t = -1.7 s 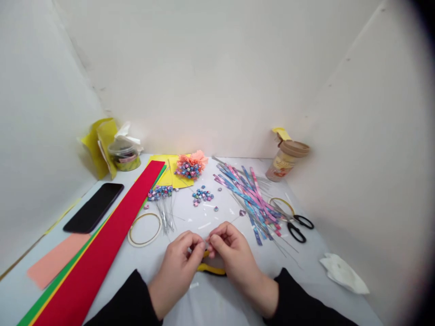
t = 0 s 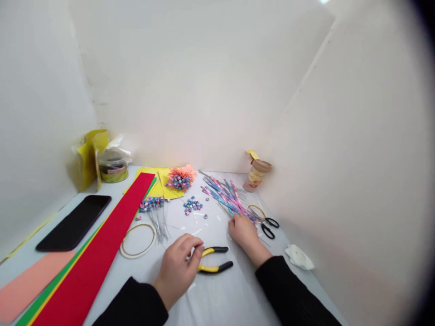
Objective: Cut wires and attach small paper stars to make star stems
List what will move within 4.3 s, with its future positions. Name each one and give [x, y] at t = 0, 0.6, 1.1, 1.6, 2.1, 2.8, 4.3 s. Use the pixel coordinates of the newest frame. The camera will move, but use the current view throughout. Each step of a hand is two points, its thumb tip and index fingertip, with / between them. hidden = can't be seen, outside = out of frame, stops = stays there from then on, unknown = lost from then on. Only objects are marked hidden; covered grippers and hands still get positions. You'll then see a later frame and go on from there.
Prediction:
yellow and black pliers: [207, 260] [207, 260] [207, 260] [207, 260] [200, 262] [215, 233] [209, 251]
thin silver wire: hidden hidden hidden [213, 226] [182, 212] [182, 236] [190, 236]
pink and blue paper star: [205, 216] [205, 216] [201, 224] [195, 234] [185, 250] stops
left hand: [201, 246]/[204, 248] [189, 213]/[191, 210] [207, 218]/[210, 218] [195, 236]/[198, 229] [185, 210]/[189, 216] [178, 239]/[183, 243] [180, 246]/[189, 235]
right hand: [233, 222]/[231, 223] [244, 215]/[238, 214] [242, 217]/[237, 218] [223, 229]/[218, 232] [205, 282]/[203, 258] [219, 245]/[214, 253] [208, 265]/[200, 257]

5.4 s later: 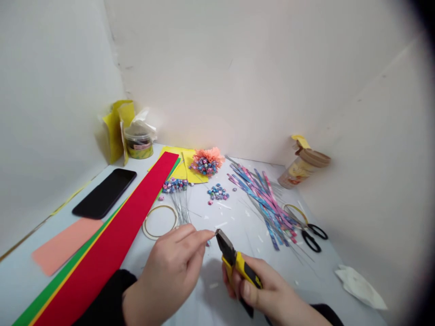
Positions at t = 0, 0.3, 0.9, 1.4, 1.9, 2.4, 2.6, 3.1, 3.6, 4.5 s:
yellow and black pliers: [235, 260] [234, 257] [241, 249] [244, 250] [242, 249] [240, 257] [240, 257] [241, 256] [242, 265] [235, 236]
thin silver wire: [215, 234] [213, 231] [208, 234] [213, 245] [214, 246] [214, 248] [214, 248] [214, 249] [214, 254] [214, 244]
left hand: [200, 241]/[215, 236] [202, 239]/[213, 233] [198, 238]/[205, 240] [204, 247]/[212, 251] [203, 246]/[213, 254] [203, 248]/[214, 253] [204, 247]/[213, 254] [204, 248]/[213, 255] [206, 253]/[214, 266] [217, 249]/[214, 254]
right hand: [240, 285]/[234, 289] [240, 284]/[231, 283] [235, 277]/[223, 255] [244, 256]/[237, 244] [243, 256]/[236, 247] [242, 263]/[233, 253] [240, 270]/[232, 258] [241, 263]/[233, 255] [243, 275]/[233, 266] [234, 246]/[237, 238]

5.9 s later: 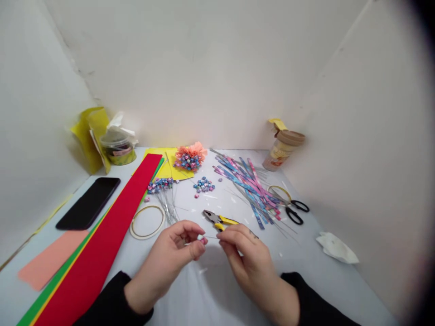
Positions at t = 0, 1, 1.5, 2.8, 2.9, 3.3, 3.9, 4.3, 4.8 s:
thin silver wire: [217, 238] [213, 244] [213, 244] [216, 246] [216, 246] [217, 245] [217, 245] stops
left hand: [207, 242]/[201, 234] [209, 251]/[207, 243] [207, 247]/[208, 242] [209, 248]/[210, 241] [209, 249]/[209, 243] [208, 246]/[206, 240] [211, 243]/[206, 239] [211, 248]/[210, 236] [212, 253]/[212, 242]
right hand: [227, 243]/[216, 240] [226, 250]/[212, 245] [226, 251]/[213, 242] [226, 247]/[215, 251] [227, 249]/[216, 251] [226, 247]/[216, 249] [225, 248]/[217, 250] [225, 250]/[219, 252] [226, 253]/[217, 253]

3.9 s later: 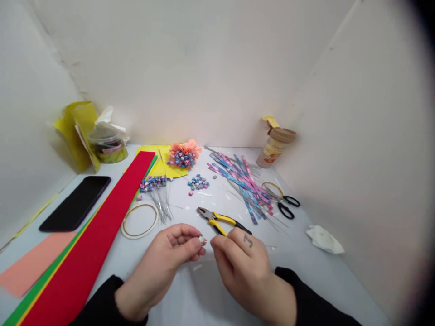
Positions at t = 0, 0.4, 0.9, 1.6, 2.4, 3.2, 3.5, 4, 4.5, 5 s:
thin silver wire: [211, 242] [210, 243] [210, 245] [210, 246] [210, 247] [209, 246] [208, 246] [212, 245] [208, 250] [206, 253]
pink and blue paper star: [203, 240] [202, 242] [201, 245] [200, 243] [200, 244] [202, 245] [202, 245] [201, 243] [203, 247] [204, 253]
left hand: [205, 240]/[200, 236] [205, 245]/[204, 233] [206, 250]/[205, 239] [206, 248]/[201, 238] [205, 247]/[200, 240] [203, 250]/[201, 246] [204, 250]/[201, 244] [205, 249]/[197, 242] [208, 255]/[196, 243] [209, 257]/[200, 251]
right hand: [219, 245]/[211, 247] [219, 247]/[212, 248] [219, 249]/[210, 250] [219, 249]/[212, 251] [219, 253]/[209, 247] [216, 254]/[207, 254] [217, 248]/[208, 252] [220, 250]/[211, 248] [215, 253]/[207, 254] [215, 261]/[204, 260]

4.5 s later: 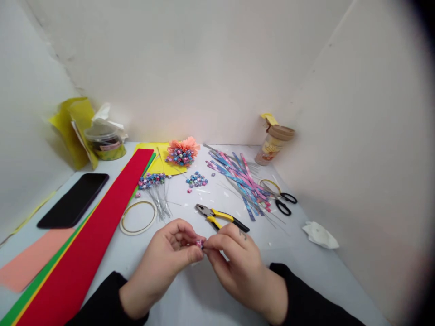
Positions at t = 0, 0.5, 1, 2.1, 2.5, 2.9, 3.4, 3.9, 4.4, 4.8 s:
thin silver wire: [205, 245] [204, 248] [211, 206] [212, 224] [211, 229] [212, 231] [212, 230] [212, 230] [210, 232] [209, 234]
pink and blue paper star: [200, 243] [201, 248] [188, 199] [182, 183] stops
blue paper star: hidden hidden hidden [201, 223] [202, 229] [203, 229] [204, 230] [204, 231] [204, 234] [205, 238]
left hand: [205, 250]/[194, 238] [207, 252]/[197, 246] [191, 203]/[192, 201] [206, 224]/[202, 219] [209, 231]/[204, 225] [208, 233]/[205, 220] [208, 233]/[206, 225] [208, 233]/[208, 226] [204, 236]/[211, 232] [206, 237]/[213, 233]
right hand: [212, 248]/[205, 249] [212, 256]/[202, 255] [220, 220]/[211, 207] [221, 229]/[212, 227] [219, 234]/[211, 232] [220, 235]/[211, 233] [220, 235]/[212, 232] [220, 235]/[213, 232] [217, 232]/[211, 239] [217, 234]/[211, 243]

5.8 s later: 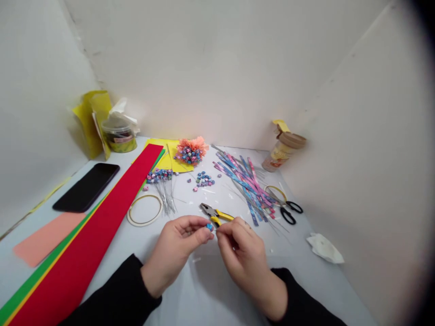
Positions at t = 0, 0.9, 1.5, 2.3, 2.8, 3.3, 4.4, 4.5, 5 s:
thin silver wire: [217, 230] [217, 234] [215, 233] [210, 221] [227, 213] [215, 230] [218, 226] [218, 226] [224, 224]
blue paper star: [210, 226] [211, 231] [211, 231] [231, 209] [242, 197] [248, 198] [244, 195] stops
left hand: [213, 231]/[209, 224] [214, 236]/[211, 229] [212, 234]/[212, 228] [194, 215]/[192, 220] [208, 229]/[203, 236] [214, 235]/[207, 244] [215, 243]/[209, 249] [213, 243]/[208, 250] [217, 245]/[212, 256]
right hand: [224, 233]/[219, 240] [221, 235]/[221, 247] [220, 234]/[216, 242] [222, 227]/[215, 226] [239, 200]/[235, 201] [219, 220]/[219, 222] [220, 223]/[222, 224] [220, 224]/[222, 224] [229, 215]/[230, 216]

